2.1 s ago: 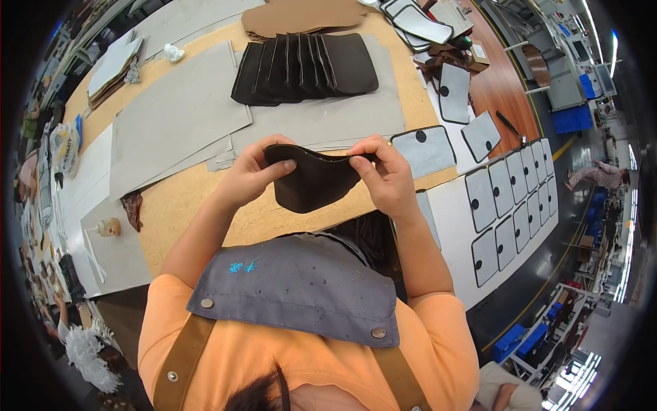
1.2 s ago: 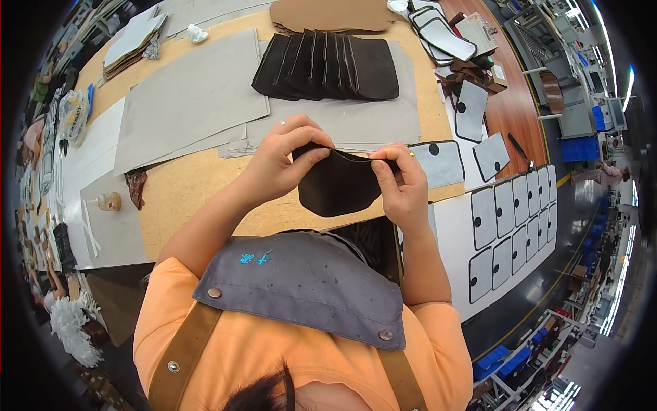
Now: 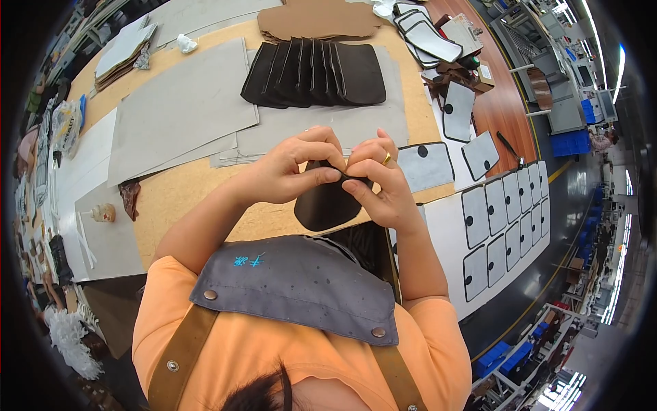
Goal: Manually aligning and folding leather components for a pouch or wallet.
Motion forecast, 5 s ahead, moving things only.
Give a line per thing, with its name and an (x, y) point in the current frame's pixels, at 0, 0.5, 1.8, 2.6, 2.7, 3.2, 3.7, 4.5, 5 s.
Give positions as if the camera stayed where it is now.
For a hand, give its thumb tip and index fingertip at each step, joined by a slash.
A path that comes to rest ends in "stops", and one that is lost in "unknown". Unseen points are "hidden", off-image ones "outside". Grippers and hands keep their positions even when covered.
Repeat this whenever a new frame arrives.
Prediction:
dark brown leather pouch: (328, 197) (328, 202) (314, 125) (315, 171) (318, 170) (324, 181) (318, 192) (308, 198) (311, 195)
left hand: (336, 179)/(339, 176) (343, 171)/(336, 171) (269, 133)/(277, 95) (288, 152)/(304, 130) (293, 150)/(303, 135) (301, 159)/(308, 157) (311, 169)/(320, 167) (326, 170)/(325, 169) (338, 164)/(330, 164)
right hand: (344, 186)/(351, 182) (355, 164)/(356, 170) (389, 158)/(388, 154) (343, 151)/(341, 146) (347, 150)/(345, 146) (352, 158)/(350, 152) (344, 179)/(345, 172) (335, 182)/(342, 177) (339, 176)/(345, 175)

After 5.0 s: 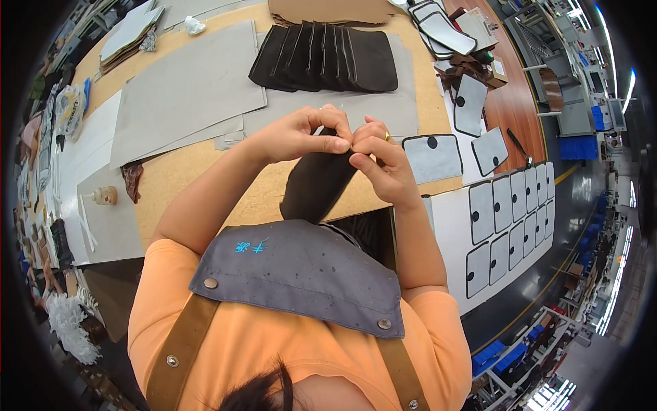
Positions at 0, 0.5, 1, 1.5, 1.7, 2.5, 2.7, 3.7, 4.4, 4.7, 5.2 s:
dark brown leather pouch: (317, 181) (312, 159) (315, 171) (309, 160) (342, 132) (354, 139) (328, 145) (324, 182) (323, 176) (322, 180) (320, 171)
left hand: (347, 149)/(339, 150) (340, 141)/(335, 143) (340, 153)/(338, 151) (294, 98)/(307, 109) (251, 104)/(280, 120) (306, 136)/(306, 131) (311, 145)/(313, 137) (319, 161)/(315, 159) (321, 171)/(321, 170) (320, 169)/(319, 168) (318, 171)/(319, 165)
right hand: (348, 162)/(353, 161) (353, 161)/(359, 160) (346, 158)/(348, 158) (375, 142)/(370, 148) (415, 142)/(408, 143) (407, 161)/(403, 160) (400, 155)/(401, 144) (335, 161)/(338, 152) (334, 175)/(335, 170) stops

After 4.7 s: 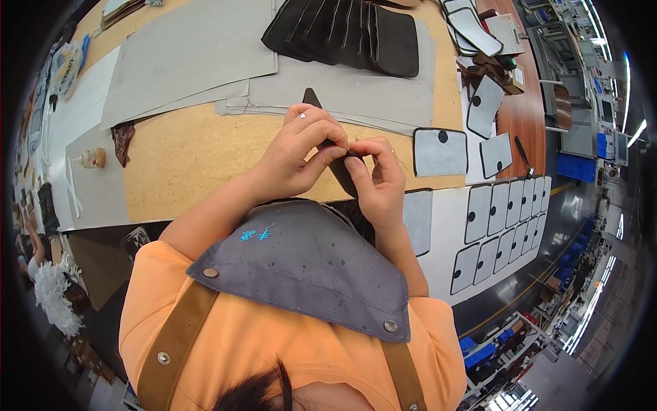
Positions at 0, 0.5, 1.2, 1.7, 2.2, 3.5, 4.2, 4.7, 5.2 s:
dark brown leather pouch: (339, 164) (337, 154) (339, 168) (339, 157) (340, 168) (352, 149) (346, 164) (341, 152) (361, 128)
left hand: (338, 151)/(338, 151) (334, 153)/(338, 147) (336, 150)/(335, 144) (337, 143)/(336, 139) (338, 151)/(335, 146) (341, 144)/(350, 141) (349, 156)/(349, 152) (344, 131)/(345, 121) (334, 103)/(341, 87)
right hand: (348, 160)/(354, 150) (349, 156)/(352, 152) (350, 151)/(354, 148) (351, 149)/(357, 141) (353, 155)/(357, 150) (364, 156)/(366, 151) (361, 157)/(364, 156) (362, 153)/(373, 152) (338, 149)/(347, 116)

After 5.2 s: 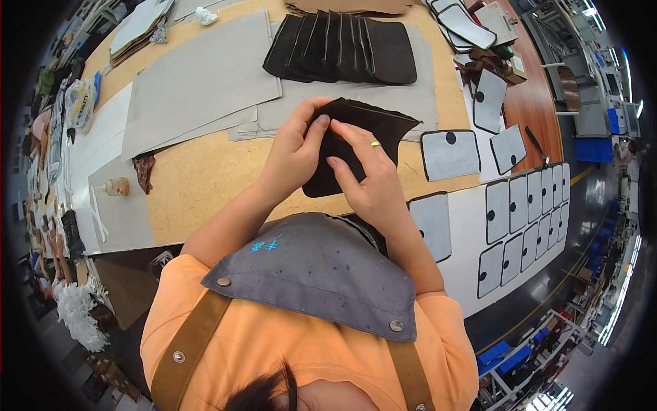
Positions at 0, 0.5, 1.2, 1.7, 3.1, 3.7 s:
dark brown leather pouch: (357, 139) (335, 135) (305, 157) (321, 157) (359, 163) (349, 122)
left hand: (327, 119)/(332, 103) (300, 104)/(311, 93) (261, 135)/(260, 130) (271, 142)/(279, 147) (309, 191)/(311, 185) (284, 213)/(285, 213)
right hand: (335, 161)/(338, 129) (390, 143)/(388, 132) (364, 178)/(363, 174) (366, 158)/(362, 156) (406, 159)/(404, 152) (387, 108)/(381, 103)

